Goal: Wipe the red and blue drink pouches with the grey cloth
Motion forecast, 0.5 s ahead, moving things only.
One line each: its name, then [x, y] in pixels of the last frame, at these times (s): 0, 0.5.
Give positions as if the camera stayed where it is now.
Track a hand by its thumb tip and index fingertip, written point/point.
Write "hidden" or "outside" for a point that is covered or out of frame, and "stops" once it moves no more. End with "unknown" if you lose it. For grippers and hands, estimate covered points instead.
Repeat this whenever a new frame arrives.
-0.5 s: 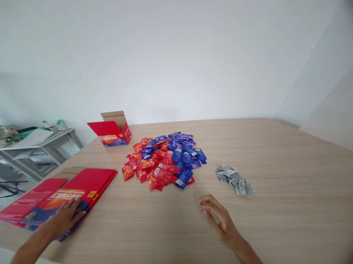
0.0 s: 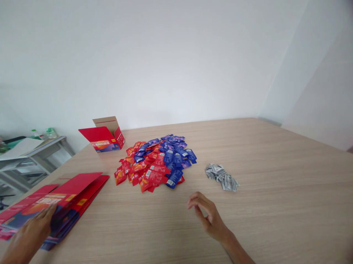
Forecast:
red and blue printed cardboard box: [72, 189] [100, 165]
right hand: [195, 206]/[189, 211] [166, 225]/[153, 202]

